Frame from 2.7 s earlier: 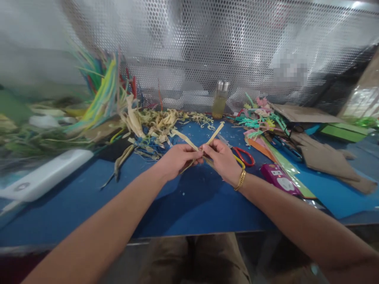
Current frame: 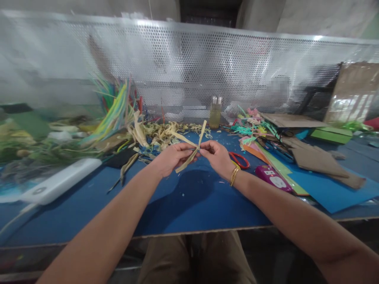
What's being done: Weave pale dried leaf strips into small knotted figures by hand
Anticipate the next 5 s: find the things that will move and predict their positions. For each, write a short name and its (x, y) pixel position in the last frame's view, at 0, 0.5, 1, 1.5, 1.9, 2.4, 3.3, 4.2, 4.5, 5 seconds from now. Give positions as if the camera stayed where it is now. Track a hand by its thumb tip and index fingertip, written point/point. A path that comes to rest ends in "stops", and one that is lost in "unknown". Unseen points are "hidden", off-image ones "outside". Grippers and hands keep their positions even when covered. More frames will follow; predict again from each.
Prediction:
pale dried leaf strip figure: (198, 149) (197, 147) (194, 144) (194, 147) (194, 147) (197, 151) (200, 155) (199, 157) (201, 158) (194, 144)
left hand: (195, 152)/(197, 149) (198, 152)/(199, 142) (196, 146)/(196, 143) (196, 148)/(198, 147) (194, 147)/(197, 145) (200, 150)/(197, 155) (202, 154)/(203, 157) (205, 157)/(202, 164) (207, 158)/(205, 163) (194, 145)/(197, 143)
right hand: (200, 151)/(201, 148) (198, 150)/(202, 145) (199, 149)/(201, 145) (199, 148)/(196, 147) (202, 144)/(200, 152) (200, 148)/(202, 151) (204, 144)/(205, 152) (198, 150)/(199, 150) (199, 148)/(200, 149) (205, 142)/(206, 139)

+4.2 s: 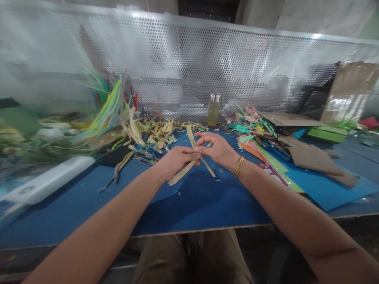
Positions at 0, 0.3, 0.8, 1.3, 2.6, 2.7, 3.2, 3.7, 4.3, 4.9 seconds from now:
pale dried leaf strip figure: (196, 155) (198, 156) (191, 142) (193, 143) (192, 147) (192, 147) (194, 145) stops
left hand: (202, 156)/(199, 163) (204, 156)/(202, 162) (191, 143)/(194, 141) (196, 146)/(198, 143) (195, 147)/(194, 146) (195, 146)/(194, 145) (197, 149)/(200, 144) (195, 147)/(197, 147) (197, 148)/(200, 148) (198, 149)/(202, 144)
right hand: (195, 148)/(196, 148) (196, 146)/(197, 147) (202, 140)/(203, 137) (192, 152)/(191, 163) (199, 144)/(200, 149) (199, 143)/(201, 149) (202, 141)/(203, 148) (200, 142)/(200, 149) stops

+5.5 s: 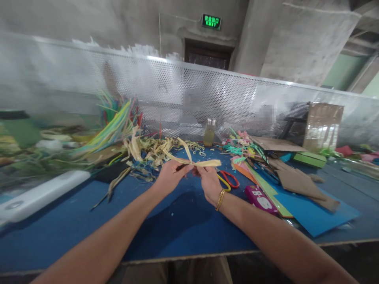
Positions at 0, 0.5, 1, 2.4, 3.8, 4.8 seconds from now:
left hand: (193, 166)/(192, 173) (186, 162)/(187, 166) (194, 168)/(192, 174) (191, 175)/(193, 178) (193, 171)/(190, 177) (195, 168)/(196, 173)
right hand: (197, 163)/(194, 169) (189, 171)/(189, 164) (192, 165)/(191, 167) (194, 167)/(197, 172) (199, 161)/(198, 167) (197, 161)/(196, 166)

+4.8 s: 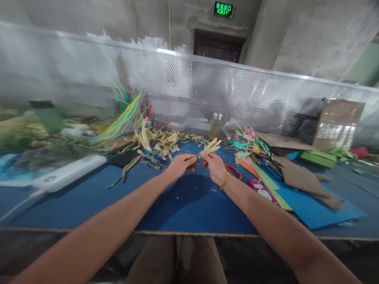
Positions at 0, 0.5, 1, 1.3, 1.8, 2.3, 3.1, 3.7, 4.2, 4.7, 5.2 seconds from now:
pale dried leaf strip figure: (200, 156) (198, 158) (196, 155) (197, 155) (197, 156) (195, 156) stops
left hand: (199, 159)/(200, 164) (200, 160)/(199, 166) (197, 159)/(196, 158) (198, 160)/(195, 160) (197, 155)/(198, 158) (197, 157)/(199, 156) (195, 157)/(197, 157) (197, 162)/(198, 165) (194, 163)/(194, 166) (195, 158)/(195, 162) (194, 162)/(196, 166)
right hand: (201, 153)/(200, 157) (197, 156)/(199, 160) (197, 158)/(199, 154) (199, 157)/(199, 156) (200, 156)/(199, 157) (198, 157)/(198, 157) (197, 159)/(195, 162) (196, 159)/(197, 160) (197, 158)/(199, 163) (198, 156)/(197, 155) (197, 159)/(193, 160)

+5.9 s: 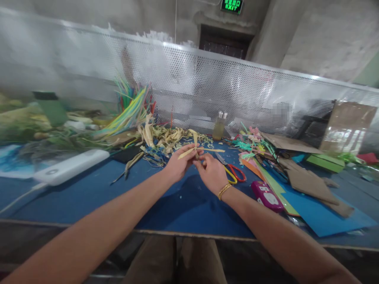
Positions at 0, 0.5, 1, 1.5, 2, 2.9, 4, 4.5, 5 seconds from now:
left hand: (198, 152)/(198, 146) (199, 154)/(200, 149) (197, 157)/(198, 151) (198, 153)/(200, 150) (199, 157)/(202, 157) (205, 157)/(204, 155) (197, 149)/(187, 157) (200, 152)/(191, 161) (200, 151)/(192, 161)
right hand: (196, 162)/(200, 160) (195, 165)/(197, 170) (192, 168)/(194, 175) (204, 153)/(203, 163) (201, 158)/(204, 170) (202, 160)/(199, 156) (197, 162)/(195, 164) (197, 161)/(197, 164) (200, 158)/(199, 165)

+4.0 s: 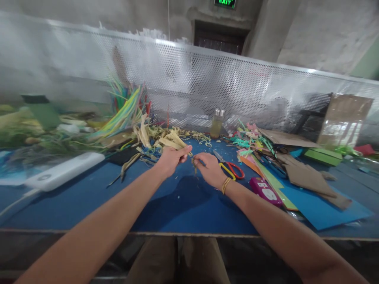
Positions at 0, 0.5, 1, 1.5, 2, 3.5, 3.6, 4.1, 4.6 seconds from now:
left hand: (193, 148)/(184, 157) (197, 151)/(189, 160) (197, 149)/(189, 160) (196, 149)/(194, 157) (197, 151)/(190, 157) (198, 151)/(193, 156) (199, 151)/(193, 157) (193, 147)/(193, 149) (188, 145)/(186, 150)
right hand: (194, 161)/(192, 163) (194, 160)/(194, 163) (197, 157)/(196, 164) (198, 154)/(196, 163) (197, 156)/(197, 165) (197, 158)/(198, 164) (198, 157)/(199, 165) (195, 160)/(196, 169) (191, 165)/(193, 174)

